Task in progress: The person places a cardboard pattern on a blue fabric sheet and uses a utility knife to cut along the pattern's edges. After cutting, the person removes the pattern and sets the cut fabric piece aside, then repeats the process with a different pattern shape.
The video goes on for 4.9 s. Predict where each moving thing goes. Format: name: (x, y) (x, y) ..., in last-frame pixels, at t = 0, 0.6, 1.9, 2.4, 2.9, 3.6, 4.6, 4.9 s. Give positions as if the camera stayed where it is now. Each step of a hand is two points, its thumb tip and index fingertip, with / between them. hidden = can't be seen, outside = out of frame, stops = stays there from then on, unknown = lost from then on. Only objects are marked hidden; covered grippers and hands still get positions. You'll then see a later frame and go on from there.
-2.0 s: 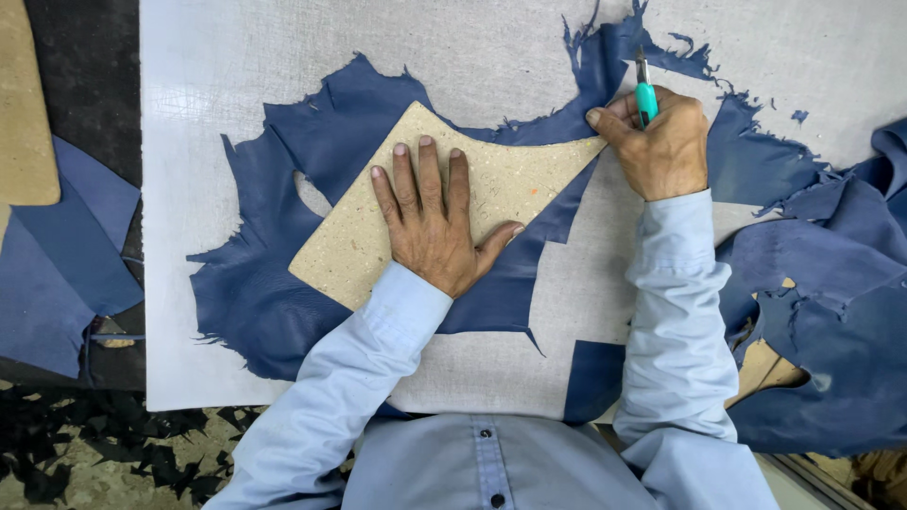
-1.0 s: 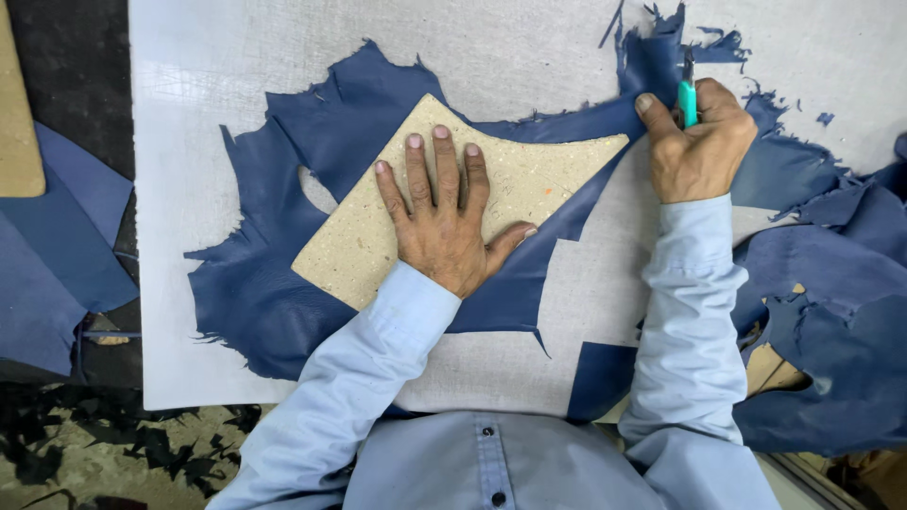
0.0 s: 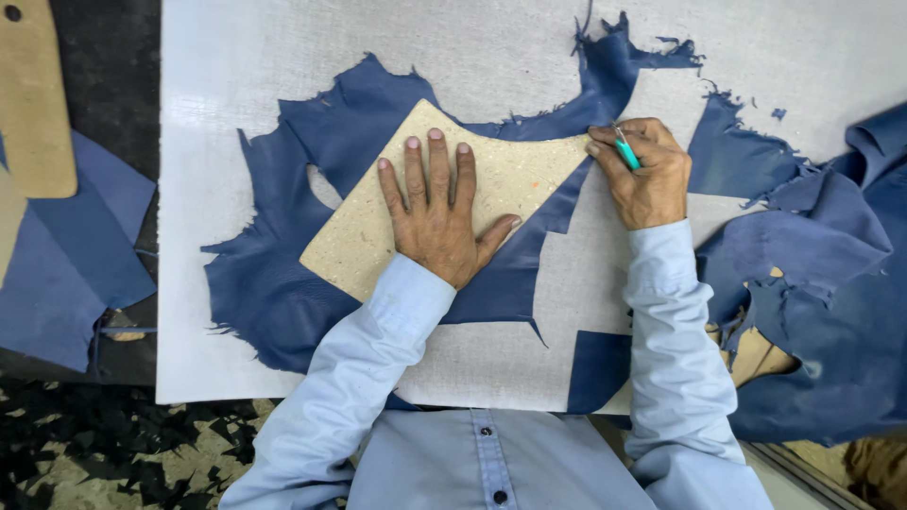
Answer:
teal utility knife: (625, 150) (559, 156) (474, 128) (561, 155) (645, 182) (659, 224) (530, 244) (664, 104)
left hand: (516, 219)/(458, 149) (482, 243)/(431, 145) (482, 238)/(433, 136) (489, 240)/(437, 136) (493, 242)/(455, 135) (488, 246)/(466, 139) (409, 235)/(447, 176) (406, 251)/(447, 179)
right hand: (593, 148)/(596, 129) (549, 165)/(553, 145) (484, 136)/(460, 109) (615, 139)/(589, 125) (639, 181)/(644, 164) (645, 221)/(649, 207) (495, 278)/(472, 269) (630, 144)/(599, 141)

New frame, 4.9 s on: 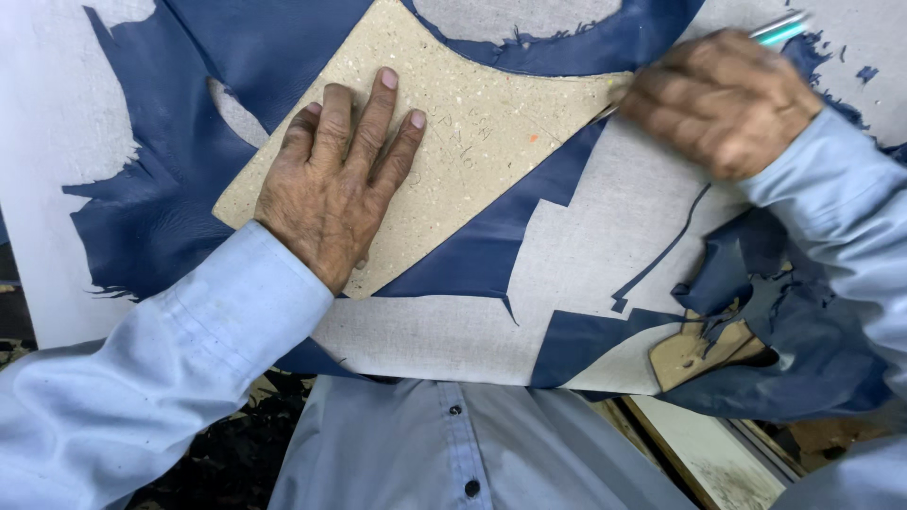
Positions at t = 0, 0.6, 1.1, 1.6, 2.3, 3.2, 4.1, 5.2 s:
tan cardboard pattern with curved edge: (411, 142) (372, 163) (379, 138) (380, 122) (369, 150) (400, 159) (397, 164) (641, 258)
teal utility knife: (737, 47) (449, 145) (240, 117) (268, 123) outside hidden (385, 376) (660, 401)
ragged blue fabric sheet: (177, 142) (177, 142) (177, 142) (177, 142) (177, 142) (177, 142) (177, 142) (175, 183)
left hand: (357, 211)/(416, 120) (360, 270)/(366, 194) (375, 274)/(372, 202) (379, 274)/(383, 212) (351, 273)/(366, 187) (274, 162)/(335, 73) (278, 164)/(309, 92) (358, 259)/(315, 209)
right hand: (672, 100)/(632, 90) (377, 172)/(346, 166) (219, 198)/(170, 191) (242, 206)/(185, 197) outside (236, 279)/(221, 265) (404, 391)/(388, 376) (651, 356)/(657, 343)

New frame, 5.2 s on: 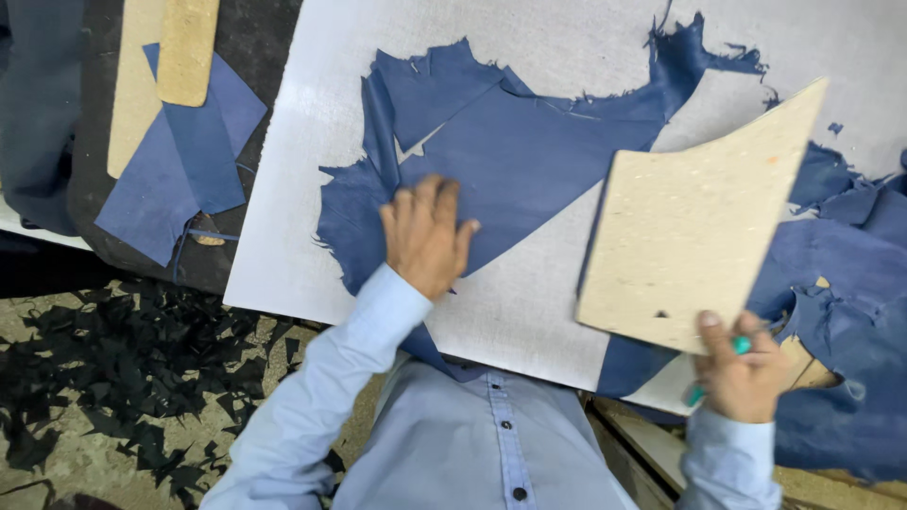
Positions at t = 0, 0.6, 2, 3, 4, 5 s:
tan cardboard pattern with curved edge: (687, 234) (780, 244) (778, 225) (803, 232) (792, 220) (547, 185)
teal utility knife: (723, 361) (639, 325) (776, 328) (819, 358) (827, 348) (696, 317)
ragged blue fabric sheet: (376, 156) (378, 144) (405, 121) (366, 118) stops
dark blue cut fabric panel: (517, 170) (517, 170) (517, 170) (526, 171) (535, 174) (534, 107)
left hand: (474, 226)/(454, 182) (456, 204)/(430, 182) (423, 100)/(401, 57) (511, 271)/(506, 180) (516, 215)/(512, 128) (448, 218)/(462, 209)
right hand: (708, 318)/(711, 311) (616, 306)/(635, 289) (722, 309)/(805, 311) (830, 318)/(826, 313) (822, 306)/(829, 301) (694, 279)/(705, 257)

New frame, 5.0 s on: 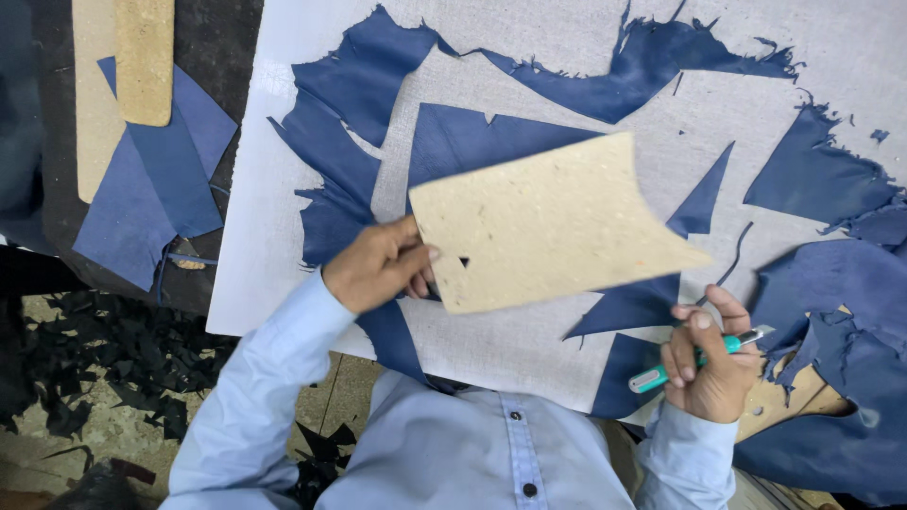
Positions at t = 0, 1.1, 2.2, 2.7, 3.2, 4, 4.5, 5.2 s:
tan cardboard pattern with curved edge: (536, 224) (515, 193) stops
teal utility knife: (697, 360) (659, 328) (667, 328) stops
left hand: (432, 249)/(448, 236) (427, 256)/(406, 197) (419, 248)/(389, 200) (417, 251)/(386, 201) (419, 247)/(390, 200) (418, 249)/(388, 203) (420, 248)/(393, 203) (425, 249)/(396, 204)
right hand: (698, 318)/(712, 293) (639, 294)/(647, 285) (641, 305)/(648, 287) (642, 301)/(650, 285) (643, 302)/(651, 280) (643, 305)/(646, 288) (643, 303)/(649, 285) (649, 304)/(658, 280)

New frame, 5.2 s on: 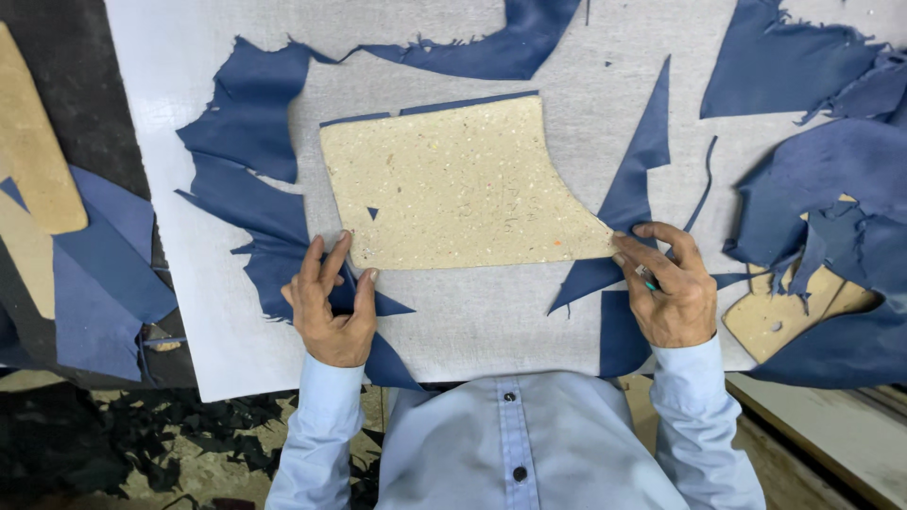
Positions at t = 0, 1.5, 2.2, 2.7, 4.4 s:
tan cardboard pattern with curved edge: (446, 188) (475, 213) (466, 190) (533, 234) (741, 194)
teal utility knife: (648, 280) (341, 117) (693, 209) (647, 273) (689, 238)
left hand: (372, 272)/(320, 242) (458, 232)/(375, 166) (441, 238)/(358, 174) (500, 302)/(427, 239) outside
right hand: (619, 261)/(620, 235) (356, 137)/(328, 110) (646, 196)/(670, 163) (590, 279)/(624, 231) (660, 222)/(702, 170)

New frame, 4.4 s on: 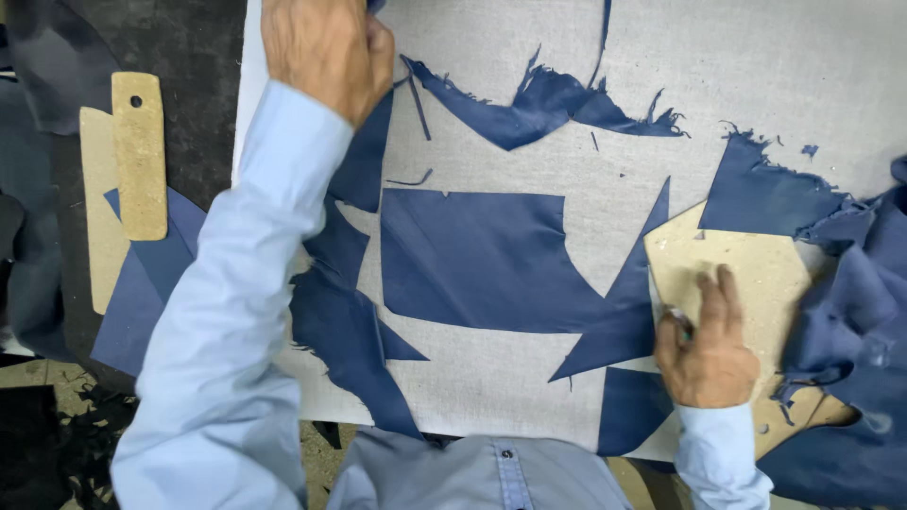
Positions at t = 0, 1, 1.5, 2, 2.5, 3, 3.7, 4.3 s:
teal utility knife: (683, 326) (660, 363) (614, 329) (617, 318) (629, 313) (671, 360) (745, 443) (749, 451)
dark blue cut fabric panel: (479, 262) (479, 262) (479, 262) (554, 251) (305, 212) hidden hidden hidden
purplish blue cut fabric panel: hidden (487, 304) (474, 266) (473, 287) (388, 106) hidden hidden hidden
left hand: (363, 13)/(362, 4) (430, 284)/(425, 264) (446, 227)/(439, 175) (451, 265)/(460, 241) (373, 4)/outside unknown
right hand: (659, 309)/(695, 271) (621, 325)/(652, 299) (580, 316)/(614, 288) (580, 316)/(607, 281) (595, 300)/(612, 280) (588, 284)/(613, 276) (722, 399)/(768, 392) (713, 437)/(775, 438)

